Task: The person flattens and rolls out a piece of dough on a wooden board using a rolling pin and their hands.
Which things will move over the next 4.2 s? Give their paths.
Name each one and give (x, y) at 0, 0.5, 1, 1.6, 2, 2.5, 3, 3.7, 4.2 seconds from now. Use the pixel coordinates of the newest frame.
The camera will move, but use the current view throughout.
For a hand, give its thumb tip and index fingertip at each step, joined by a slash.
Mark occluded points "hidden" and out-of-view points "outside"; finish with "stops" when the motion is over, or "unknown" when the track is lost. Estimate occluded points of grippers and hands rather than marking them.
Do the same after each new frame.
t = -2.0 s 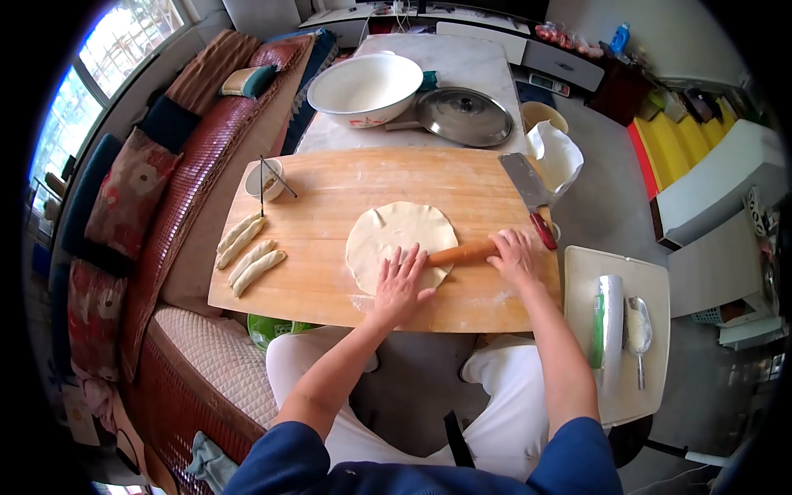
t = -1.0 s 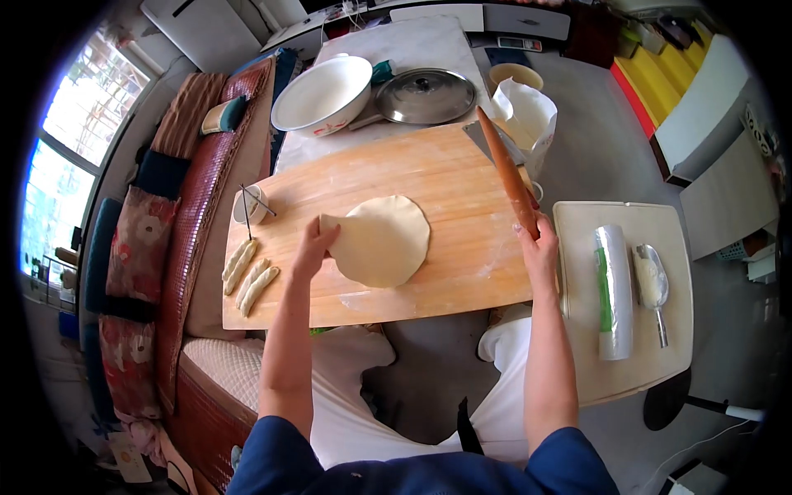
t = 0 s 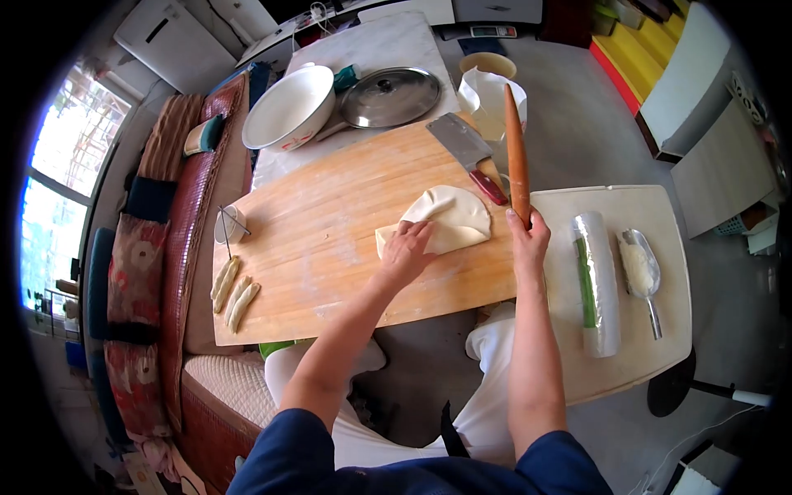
wooden rolling pin: (517, 158) (517, 158) (521, 154) (520, 156) (521, 151) (517, 150) (489, 155) (461, 155) (466, 154)
round flat sheet of dough: (439, 223) (435, 227) (435, 237) (439, 237) (438, 237) (433, 236) (426, 239) (355, 255) (352, 254)
left hand: (433, 254)/(433, 225) (443, 273)/(441, 264) (329, 235)/(326, 229) (403, 234)/(406, 230) (415, 222)/(406, 215) (387, 201)/(374, 206) (382, 229)/(374, 228) (341, 220)/(339, 212) (322, 222)/(318, 213)
right hand: (510, 209)/(515, 208) (510, 209)/(512, 212) (512, 203)/(514, 208) (511, 205)/(513, 207) (512, 202)/(515, 206) (509, 200)/(512, 204) (488, 206)/(495, 207) (466, 205)/(474, 194) (469, 204)/(478, 192)

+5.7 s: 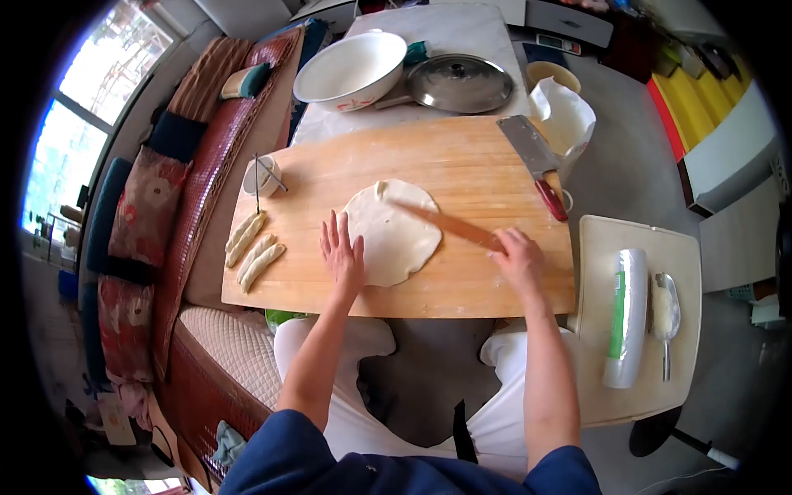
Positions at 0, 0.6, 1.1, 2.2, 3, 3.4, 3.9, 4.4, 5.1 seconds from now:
wooden rolling pin: (450, 225) (385, 204) (396, 273) (410, 204) (435, 225) (458, 246) (513, 183) (477, 206) (393, 249)
left hand: (365, 240)/(348, 215) (348, 184)/(328, 173) (377, 308)/(358, 268) (384, 211)/(363, 184) (414, 261)/(402, 218) (403, 259)/(386, 225) (448, 208)/(432, 181) (454, 289)/(455, 250) (367, 263)/(360, 231)
right hand: (490, 252)/(497, 236) (416, 184)/(418, 163) (444, 272)/(433, 250) (450, 192)/(448, 180) (479, 210)/(476, 194) (506, 255)/(504, 237) (529, 232)/(540, 223) (508, 245)/(517, 230) (436, 261)/(427, 241)

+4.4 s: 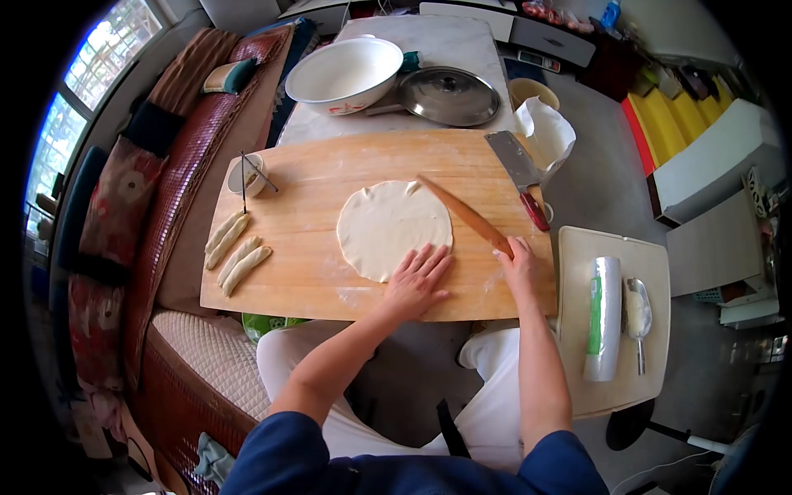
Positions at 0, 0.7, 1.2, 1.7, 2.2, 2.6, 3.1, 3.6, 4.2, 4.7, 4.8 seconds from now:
wooden rolling pin: (468, 215) (387, 255) (394, 248) (419, 263) (437, 227) (434, 259) (433, 276) (442, 211) (455, 279) (465, 353) (471, 366)
left hand: (447, 293)/(448, 256) (360, 268)/(354, 236) (374, 254)/(372, 220) (390, 277)/(391, 240) (413, 228)/(407, 198) (405, 265)/(398, 228) (400, 312)/(396, 269) (422, 216)/(409, 183) (411, 283)/(407, 257) (465, 241)/(463, 251) (479, 250)/(470, 262)
right hand: (496, 252)/(505, 239) (429, 267)/(422, 247) (437, 264)/(428, 243) (461, 279)/(458, 258) (473, 232)/(474, 214) (474, 260)/(471, 244) (476, 288)/(468, 268) (476, 220)/(474, 200) (462, 322)/(476, 318) (462, 438)/(470, 415) (465, 438)/(466, 414)

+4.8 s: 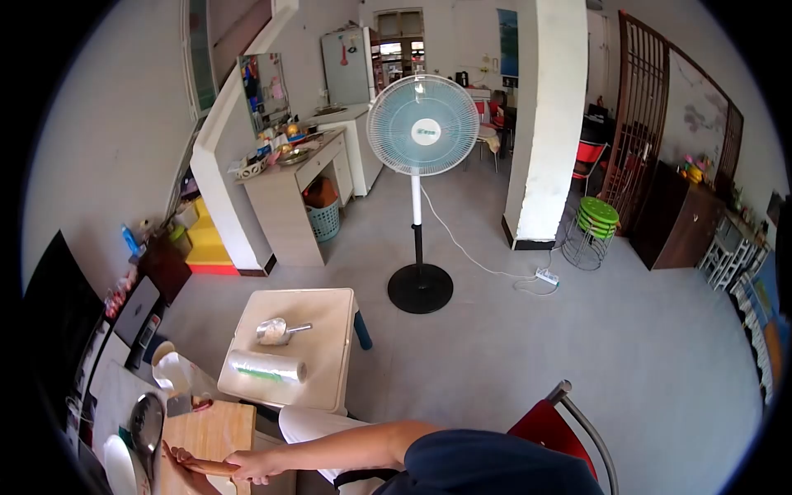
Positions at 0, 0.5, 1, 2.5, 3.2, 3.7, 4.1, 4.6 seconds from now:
wooden rolling pin: (208, 467) (198, 444) (204, 462) (218, 461) (194, 481) (193, 473) (200, 464) (204, 463)
left hand: (162, 446)/(170, 452) (185, 426)/(192, 431) (167, 440)/(177, 448) (202, 445)/(214, 456) (146, 451)/(153, 461) (156, 445)/(163, 456) (175, 441)/(181, 452) (194, 439)/(201, 450)
right hand: (237, 479)/(228, 475) (228, 456)/(226, 447) (232, 473)/(229, 462) (228, 462)/(242, 464) (214, 492)/(209, 488) (204, 473)/(181, 459) (207, 466)/(203, 461) (213, 462)/(207, 454)

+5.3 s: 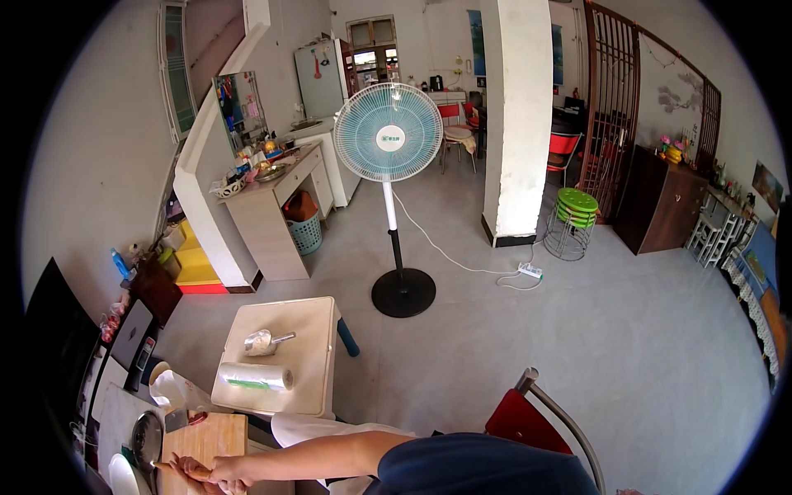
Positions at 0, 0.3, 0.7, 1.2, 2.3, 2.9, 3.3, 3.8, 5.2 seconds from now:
wooden rolling pin: (198, 474) (196, 474) (194, 470) (205, 473) (204, 464) (209, 454) (205, 450) (198, 441) (201, 441)
round flat sheet of dough: (207, 490) (207, 490) (207, 490) (207, 490) outside outside outside outside (197, 482)
left hand: (174, 448)/(182, 457) (170, 446)/(178, 455) (181, 447)/(190, 457) (188, 449)/(197, 459) outside outside outside outside (215, 476)/(205, 471)
right hand: (210, 480)/(217, 485) (202, 478)/(212, 480) (209, 478)/(218, 476) (208, 476)/(222, 480) (223, 470)/(230, 470) (231, 461)/(235, 463) (228, 458)/(233, 460) (219, 450)/(221, 453) (220, 450)/(227, 454)

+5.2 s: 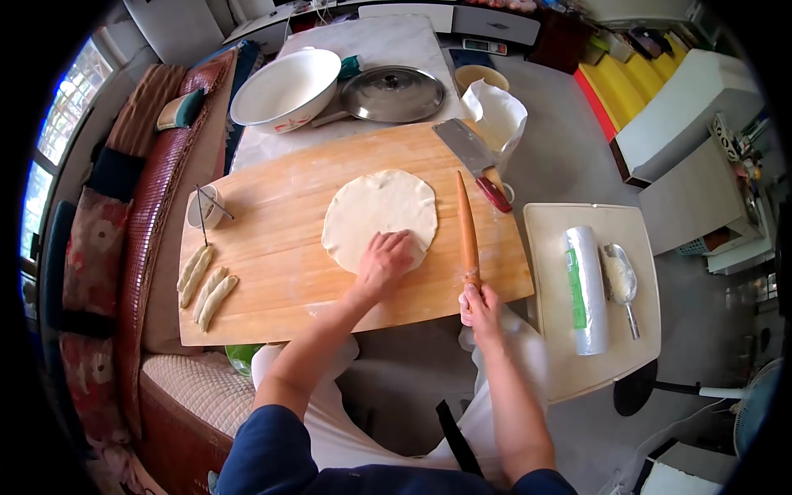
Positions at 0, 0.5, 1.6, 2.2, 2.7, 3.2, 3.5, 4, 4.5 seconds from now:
wooden rolling pin: (468, 235) (473, 234) (436, 237) (404, 209) (423, 261) (469, 196) (463, 199) (425, 235) (366, 249)
round flat sheet of dough: (380, 223) (380, 224) (380, 224) (380, 224) (380, 224) (384, 224) (385, 223) (353, 252) (344, 254)
left hand: (411, 261)/(410, 240) (431, 285)/(425, 242) (336, 255)/(318, 233) (372, 215)/(353, 186) (400, 304)/(396, 263) (345, 237)/(345, 242) (384, 251)/(364, 244) (308, 279)/(294, 263) (339, 261)/(322, 232)
right hand: (469, 282)/(465, 292) (472, 280)/(467, 287) (453, 287)/(457, 276) (441, 196)/(438, 177) (476, 264)/(473, 246) (486, 253)/(494, 242) (483, 252)/(490, 241) (464, 266)/(469, 251) (410, 242)/(402, 224)

